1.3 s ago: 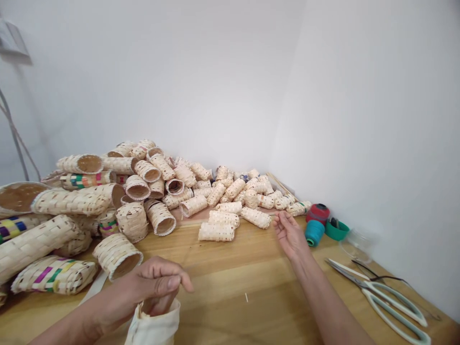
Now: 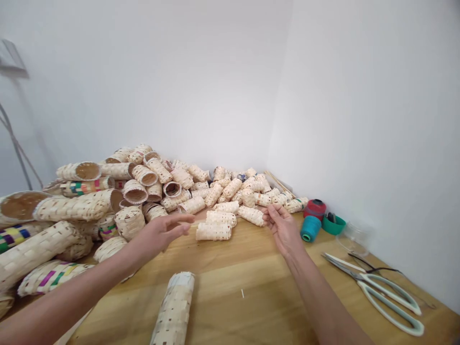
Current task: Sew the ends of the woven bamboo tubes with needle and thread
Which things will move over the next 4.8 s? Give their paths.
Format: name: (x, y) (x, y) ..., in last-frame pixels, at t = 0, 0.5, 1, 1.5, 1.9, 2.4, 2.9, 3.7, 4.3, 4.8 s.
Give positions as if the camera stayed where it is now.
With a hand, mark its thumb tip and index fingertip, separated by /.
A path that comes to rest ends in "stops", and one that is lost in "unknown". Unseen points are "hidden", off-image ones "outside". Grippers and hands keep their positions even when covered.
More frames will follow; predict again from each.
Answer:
needle with teal thread: (266, 208) (254, 216) (256, 217) (273, 209) (278, 208) (282, 209) (278, 216) (233, 231) (235, 229) (246, 224)
left hand: (192, 226)/(194, 220) (255, 226)/(254, 225) (258, 225)/(256, 230) (243, 236)/(245, 234) (239, 234)/(242, 221) (243, 249)/(242, 243) (235, 249)/(230, 253) (223, 226)/(217, 231) (215, 222)/(208, 226) (196, 226)/(191, 230)
right hand: (268, 206)/(267, 209) (256, 212)/(253, 217) (261, 211)/(257, 216) (276, 202)/(272, 209) (282, 202)/(279, 207) (287, 202)/(283, 206) (275, 209)/(273, 207) (240, 229)/(231, 237) (244, 232)/(244, 237) (256, 223)/(258, 228)

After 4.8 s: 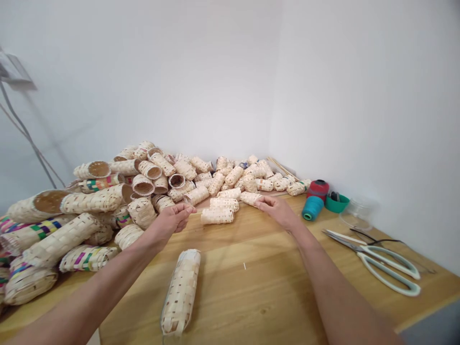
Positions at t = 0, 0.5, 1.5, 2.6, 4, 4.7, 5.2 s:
woven bamboo tube with white rim: (181, 291) (181, 291) (181, 291) (181, 291) (181, 291) (216, 299) (211, 282)
needle with teal thread: (244, 205) (251, 199) (246, 204) (245, 201) (257, 194) (227, 221) (217, 239)
left hand: (198, 209)/(194, 214) (199, 214)/(195, 220) (244, 212)/(243, 210) (246, 205)/(241, 211) (211, 206)/(212, 215) (225, 260)/(222, 259) (211, 259)/(204, 251)
right hand: (255, 204)/(257, 208) (261, 193)/(265, 201) (247, 202)/(251, 207) (249, 197)/(253, 205) (259, 186)/(261, 197) (226, 217)/(228, 229) (222, 228)/(219, 242)

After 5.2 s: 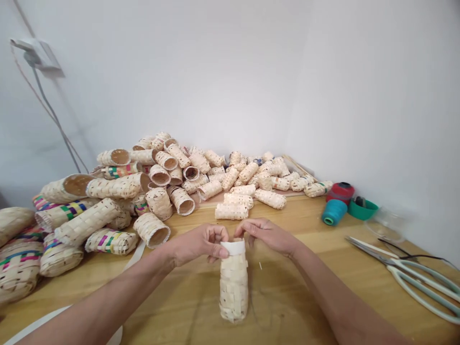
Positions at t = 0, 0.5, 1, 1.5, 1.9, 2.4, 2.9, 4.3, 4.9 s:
woven bamboo tube with white rim: (234, 282) (222, 273) (214, 273) (203, 274) (204, 283) (208, 288) (207, 288) (211, 296) (208, 297)
needle with teal thread: (236, 237) (232, 239) (275, 210) (276, 214) (222, 236) (237, 246) (237, 253) (226, 247) (242, 217)
left hand: (232, 257)/(222, 247) (231, 245)/(229, 243) (221, 233)/(214, 244) (215, 229)/(209, 238) (218, 235)/(212, 246) (223, 245)/(219, 253) (221, 246)/(217, 253) (226, 260)/(222, 265) (222, 260)/(221, 265)
right hand: (243, 226)/(237, 239) (230, 235)/(236, 245) (273, 208)/(286, 220) (276, 198)/(270, 229) (233, 243)/(219, 226) (237, 241)/(237, 251) (242, 230)/(247, 252) (242, 228)/(245, 239) (246, 218)/(244, 213)

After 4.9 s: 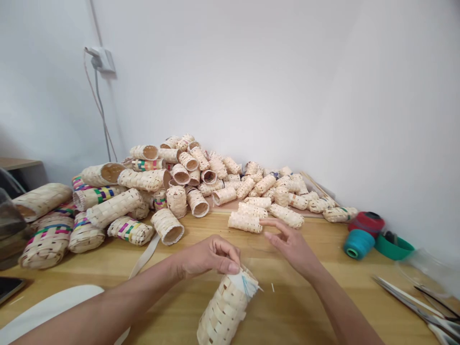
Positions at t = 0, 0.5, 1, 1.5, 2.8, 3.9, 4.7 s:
woven bamboo tube with white rim: (226, 310) (226, 306) (231, 304) (226, 302) (227, 307) (233, 270) (229, 264)
needle with teal thread: (259, 230) (239, 255) (244, 260) (238, 253) (288, 220) (243, 240) (272, 224)
left hand: (241, 272)/(237, 277) (240, 265)/(234, 270) (241, 264)/(235, 268) (237, 263)/(231, 269) (239, 264)/(233, 270) (235, 233)/(230, 242) (234, 229)/(226, 239)
right hand: (265, 232)/(262, 226) (247, 267)/(239, 259) (246, 254)/(249, 266) (254, 259)/(242, 252) (291, 217)/(290, 226) (246, 240)/(250, 254) (283, 221)/(281, 228)

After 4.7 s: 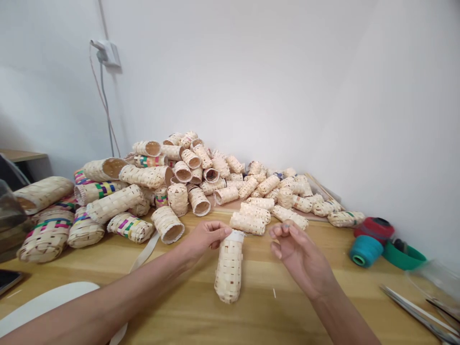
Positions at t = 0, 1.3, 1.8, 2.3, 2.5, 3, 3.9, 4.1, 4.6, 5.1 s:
woven bamboo tube with white rim: (229, 267) (227, 270) (242, 271) (242, 282) (242, 272) (236, 260) (258, 263) (252, 245) (260, 255) (261, 253)
needle with teal thread: (277, 228) (272, 233) (259, 244) (258, 248) (265, 240) (271, 226) (282, 230) (305, 227) (288, 227) (288, 229)
left hand: (236, 231)/(227, 240) (233, 230)/(232, 233) (257, 258)/(259, 227) (251, 243)/(245, 249) (243, 232)/(239, 240) (238, 227)/(232, 234) (243, 273)/(252, 248) (237, 254)/(246, 247) (249, 277)/(255, 273) (246, 251)/(254, 238)
right hand: (289, 225)/(286, 232) (280, 235)/(272, 229) (263, 247)/(255, 238) (262, 248)/(255, 241) (270, 240)/(262, 231) (279, 231)/(270, 222) (286, 227)/(281, 234) (315, 224)/(306, 228) (295, 223)/(286, 227) (294, 225)/(285, 230)

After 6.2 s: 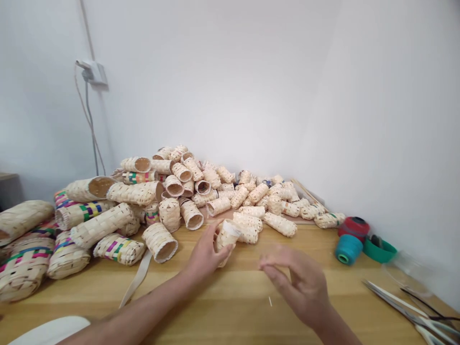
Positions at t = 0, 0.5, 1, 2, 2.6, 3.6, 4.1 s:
woven bamboo tube with white rim: (226, 239) (229, 237) (236, 251) (232, 252) (235, 256) (238, 272) (237, 269)
needle with teal thread: (258, 266) (266, 229) (249, 243) (242, 256) (248, 256) (269, 238) (270, 240)
left hand: (229, 244)/(225, 221) (229, 248)/(227, 220) (236, 261)/(240, 230) (237, 262)/(241, 238) (236, 268)/(242, 242) (245, 280)/(248, 252) (244, 280)/(246, 249)
right hand: (266, 266)/(261, 269) (277, 239)/(268, 228) (254, 244)/(245, 232) (244, 258)/(236, 249) (249, 257)/(244, 262) (271, 233)/(272, 245) (270, 237)/(275, 248)

